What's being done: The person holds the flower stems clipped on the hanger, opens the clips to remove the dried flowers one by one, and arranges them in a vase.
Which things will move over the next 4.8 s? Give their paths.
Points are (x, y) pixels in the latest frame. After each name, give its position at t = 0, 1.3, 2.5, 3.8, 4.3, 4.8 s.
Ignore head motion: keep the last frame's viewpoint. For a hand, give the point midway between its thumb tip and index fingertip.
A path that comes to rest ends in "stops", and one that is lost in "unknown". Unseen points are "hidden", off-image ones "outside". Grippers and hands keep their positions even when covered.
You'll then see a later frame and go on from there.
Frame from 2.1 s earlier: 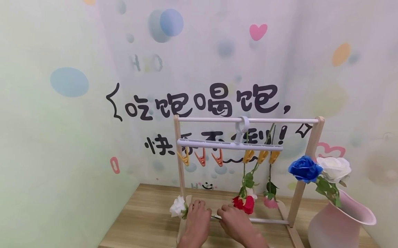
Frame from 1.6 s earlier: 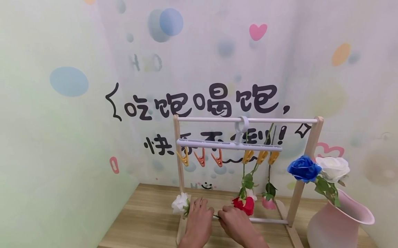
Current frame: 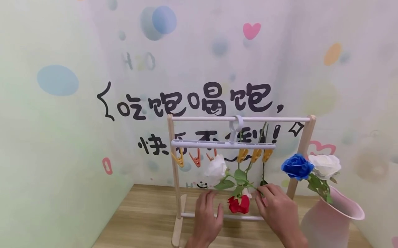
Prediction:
white rose: (218, 171) (279, 115) (322, 141) (332, 178) stops
left hand: (220, 197) (238, 177) (238, 179) stops
right hand: (256, 192) (310, 154) (338, 179) (345, 185) (294, 169) (245, 157)

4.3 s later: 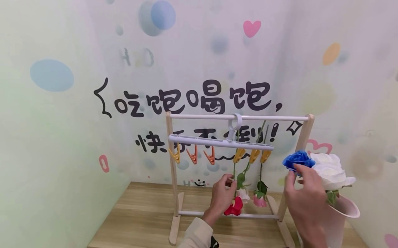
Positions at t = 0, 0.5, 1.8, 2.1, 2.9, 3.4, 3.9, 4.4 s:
red rose: (234, 205) (232, 206) (217, 219) (208, 224) (185, 213) (184, 208) (188, 192) (194, 188)
left hand: (236, 178) (235, 179) (223, 190) (218, 196) (211, 206) (210, 209) (212, 209) (217, 207)
right hand: (292, 168) (243, 155) (241, 155) (241, 155) (241, 160) (226, 188) (219, 210) (222, 211)

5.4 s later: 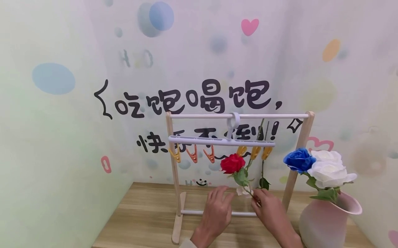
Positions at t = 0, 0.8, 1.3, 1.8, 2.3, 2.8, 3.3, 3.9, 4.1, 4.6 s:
red rose: (234, 165) (282, 130) (333, 118) (345, 129) (346, 141) (341, 150) (354, 180) stops
large pale pink rose: (243, 191) (243, 191) (243, 191) (243, 191) (246, 189) (243, 196) (242, 199) (240, 202) (240, 202) (243, 204)
left hand: (230, 198) (235, 179) (243, 173) (246, 168) (249, 169) (250, 172) (249, 174) stops
right hand: (252, 200) (308, 172) (354, 163) (355, 165) (350, 179) (349, 189) (366, 187) (304, 168) (276, 166) (256, 160)

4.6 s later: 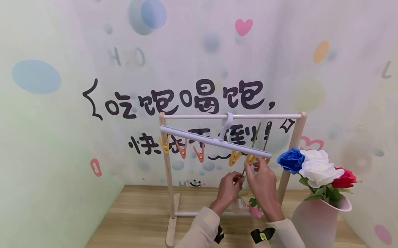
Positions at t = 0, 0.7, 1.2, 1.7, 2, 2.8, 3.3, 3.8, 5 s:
large pale pink rose: (239, 205) (240, 206) (227, 219) (214, 225) (207, 213) (191, 187) (194, 181) (201, 175) (229, 157)
left hand: (243, 177) (245, 178) (238, 189) (228, 196) (222, 200) (212, 198) (217, 196) (223, 194) (229, 188)
right hand: (250, 160) (250, 160) (251, 159) (252, 157) (253, 157) (233, 190) (225, 205) (230, 205) (251, 192)

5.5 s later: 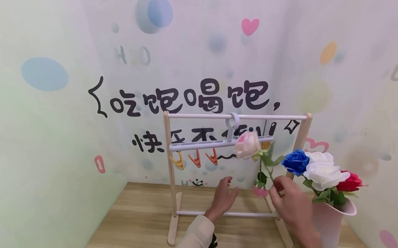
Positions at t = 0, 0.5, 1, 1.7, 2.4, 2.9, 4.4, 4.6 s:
large pale pink rose: (248, 146) (310, 111) (341, 98) (342, 114) (354, 137) (373, 157) (355, 191) (356, 193)
small pink rose: (261, 189) (261, 189) (261, 189) (261, 189) (261, 189) (255, 193) (256, 200) (256, 200)
left hand: (235, 181) (240, 177) (248, 176) (251, 176) (259, 175) (261, 178) (264, 189) (264, 189)
right hand: (273, 185) (318, 165) (342, 157) (340, 164) (340, 175) (344, 182) (357, 201) (372, 198)

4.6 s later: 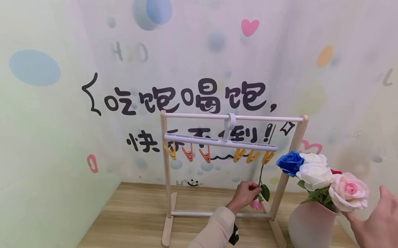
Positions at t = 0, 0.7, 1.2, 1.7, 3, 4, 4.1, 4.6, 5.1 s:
small pink rose: (257, 203) (256, 204) (256, 205) (255, 205) (246, 205) (224, 205) (221, 204) (207, 192) (194, 181)
left hand: (260, 190) (259, 191) (259, 192) (259, 192) (253, 192) (234, 198) (230, 197) (212, 194) (207, 186)
right hand: (365, 199) (285, 161) (271, 155) (266, 161) (268, 157) (266, 156) (266, 155) (250, 164) (230, 191)

